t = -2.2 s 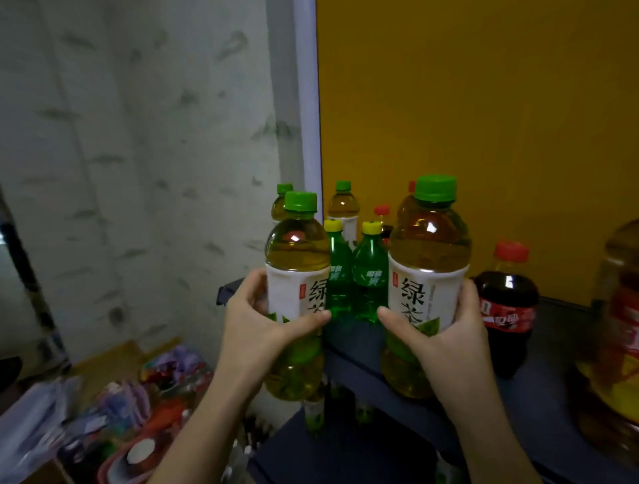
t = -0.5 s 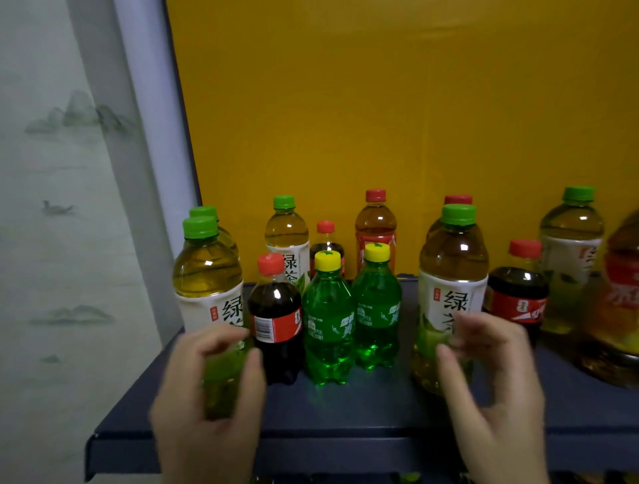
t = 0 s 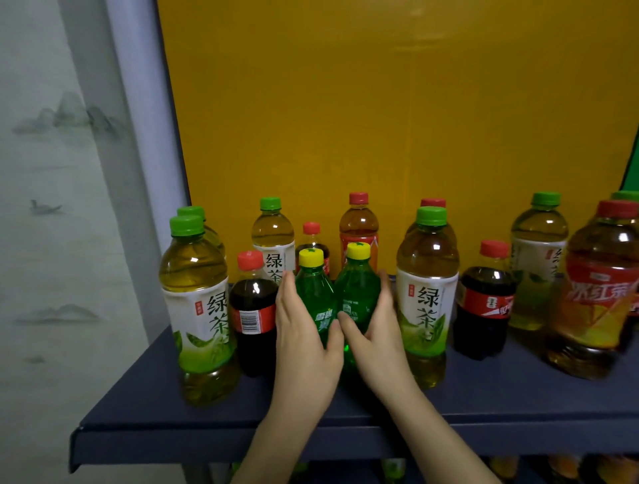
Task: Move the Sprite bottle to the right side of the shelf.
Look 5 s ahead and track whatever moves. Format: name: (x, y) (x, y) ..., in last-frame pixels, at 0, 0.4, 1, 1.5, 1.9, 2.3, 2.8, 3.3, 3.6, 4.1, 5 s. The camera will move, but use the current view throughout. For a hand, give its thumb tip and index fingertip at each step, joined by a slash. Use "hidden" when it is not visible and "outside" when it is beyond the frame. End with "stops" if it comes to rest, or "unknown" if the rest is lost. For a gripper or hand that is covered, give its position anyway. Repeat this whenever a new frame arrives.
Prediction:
small Sprite bottle: (315, 304) (312, 310) (267, 348) (318, 341) outside outside outside outside outside outside outside
small Sprite bottle: (357, 297) (357, 299) (342, 310) (437, 362) outside hidden hidden hidden outside outside outside
left hand: (338, 316)/(291, 261) (338, 322)/(290, 282) (300, 375)/(252, 323) (367, 407)/(316, 316) outside outside unknown
right hand: (338, 311)/(369, 258) (338, 314)/(371, 271) (317, 336)/(353, 284) (417, 407)/(451, 327) outside unknown

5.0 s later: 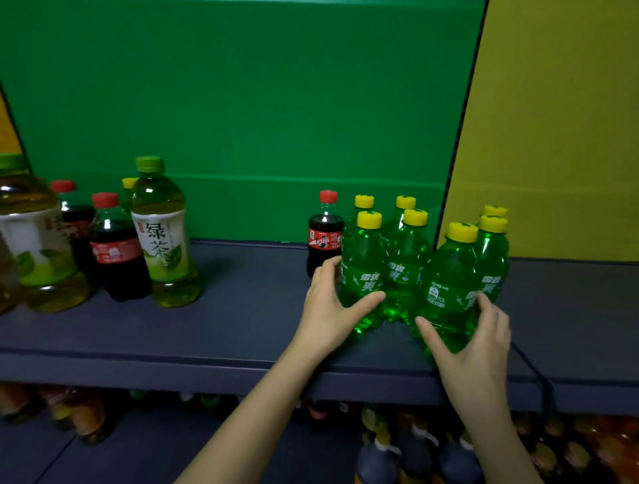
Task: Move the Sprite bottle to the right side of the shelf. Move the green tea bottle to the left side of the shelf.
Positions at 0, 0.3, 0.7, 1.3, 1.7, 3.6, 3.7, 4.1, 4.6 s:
small cola bottle: (324, 236) (324, 236) (324, 236) (304, 229) (264, 231) (35, 207) (35, 207) (35, 207) hidden
green tea bottle: (164, 233) (164, 233) (164, 233) (164, 233) (165, 232) hidden outside outside outside
green tea bottle: (32, 236) (32, 236) (32, 236) (32, 236) (32, 236) (32, 236) (32, 236) (26, 236) outside
left hand: (383, 295)/(352, 256) (265, 295)/(262, 300) (111, 274)/(85, 251) (111, 256)/(99, 231) (186, 260)/(149, 224) unknown
right hand: (419, 317)/(472, 287) (378, 322)/(363, 302) (290, 261)/(320, 223) (285, 236)/(319, 209) (240, 243)/(267, 229) outside outside/(4, 191) outside/(55, 220) outside

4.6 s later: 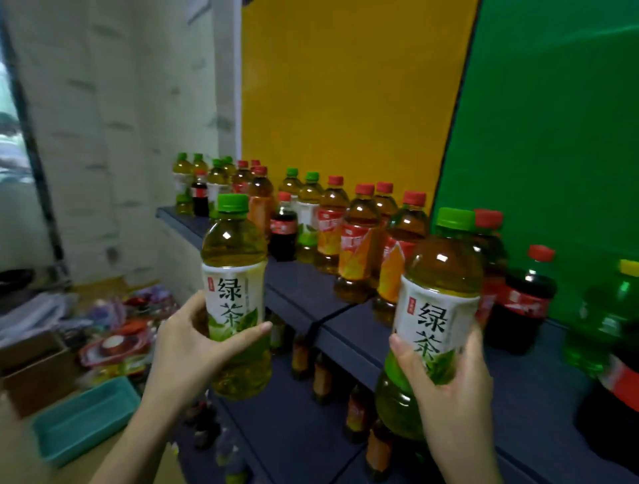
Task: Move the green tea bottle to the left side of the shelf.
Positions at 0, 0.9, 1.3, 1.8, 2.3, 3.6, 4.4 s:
green tea bottle: (236, 296) (78, 229) (104, 197) (140, 179) (152, 177) (208, 187) (208, 187)
green tea bottle: (431, 324) (173, 235) (168, 201) (174, 184) (199, 190) (223, 174) (223, 174)
left hand: (271, 336)/(250, 294) (96, 252)/(94, 236) (115, 212)/(118, 203) (147, 192)/(152, 185) (150, 190)/(163, 182) (183, 205)/(183, 188) (205, 204)/(202, 190)
right hand: (392, 352)/(436, 293) (158, 241)/(193, 223) (157, 208)/(183, 195) (165, 191)/(191, 180) (192, 196)/(212, 188) (192, 181)/(207, 173) (229, 191)/(246, 191)

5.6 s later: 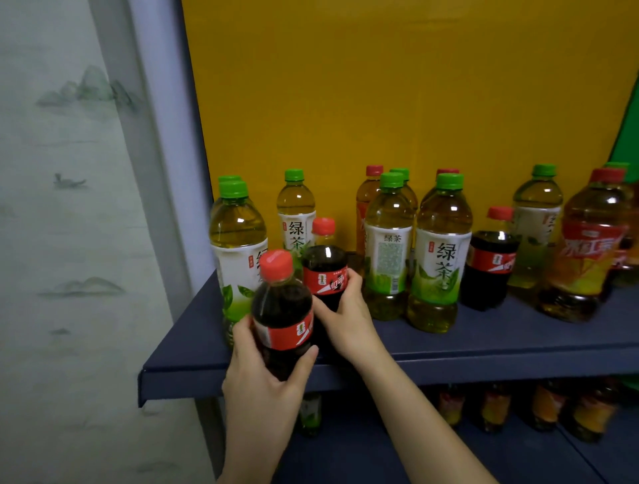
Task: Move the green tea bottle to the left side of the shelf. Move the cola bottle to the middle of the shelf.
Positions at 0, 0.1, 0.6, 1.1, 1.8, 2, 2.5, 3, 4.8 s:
small cola bottle: (282, 317) (282, 319) (489, 303) outside outside outside outside outside outside
small cola bottle: (326, 276) (332, 286) (630, 333) outside outside outside outside outside outside
left hand: (323, 351)/(270, 309) (329, 359)/(274, 311) (546, 371)/(469, 302) outside outside outside outside outside unknown
right hand: (302, 293)/(336, 261) (310, 305)/(341, 269) (615, 364)/(614, 314) outside outside outside outside outside unknown

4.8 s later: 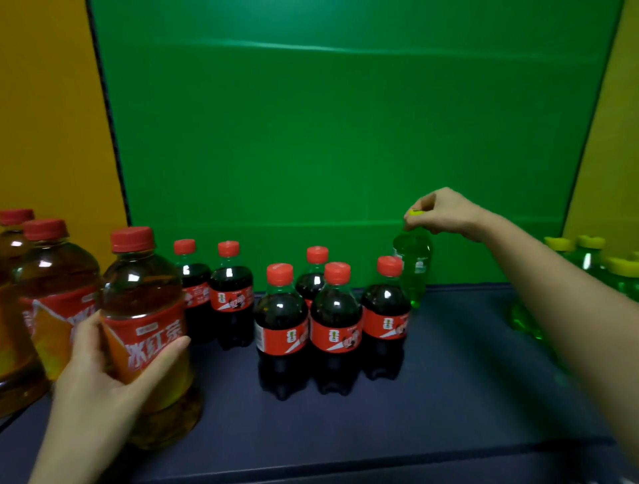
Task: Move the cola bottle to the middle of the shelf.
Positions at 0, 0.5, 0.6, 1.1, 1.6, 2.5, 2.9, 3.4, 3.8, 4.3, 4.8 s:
iced black tea bottle with red cap: hidden hidden hidden (151, 338) outside hidden outside outside outside outside outside
iced black tea bottle with red cap: (58, 299) (58, 299) (58, 299) (58, 299) (58, 299) (35, 347) outside outside outside outside outside

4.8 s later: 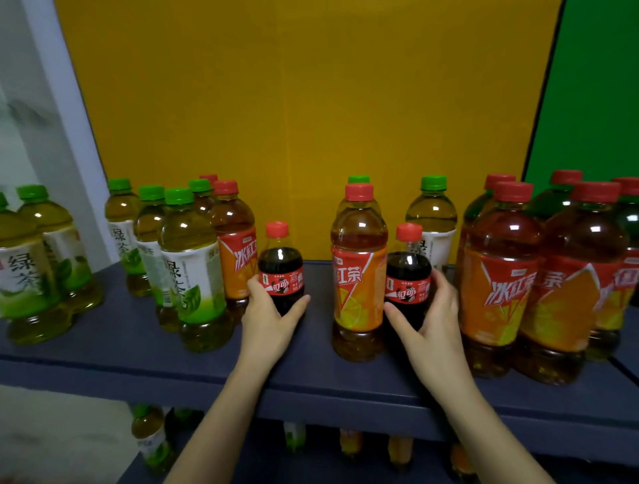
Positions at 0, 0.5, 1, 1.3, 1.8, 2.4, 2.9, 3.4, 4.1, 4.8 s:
small cola bottle: (281, 277) (278, 298) (311, 323) (554, 357) outside outside outside outside hidden hidden
small cola bottle: (406, 286) (411, 291) (461, 336) outside hidden outside outside outside hidden hidden
left hand: (307, 297)/(270, 272) (310, 326)/(274, 284) (361, 376)/(316, 314) outside/(539, 343) outside outside outside outside outside (295, 391)/(271, 351)
right hand: (383, 304)/(422, 260) (382, 306)/(423, 269) (433, 362)/(479, 304) outside unknown

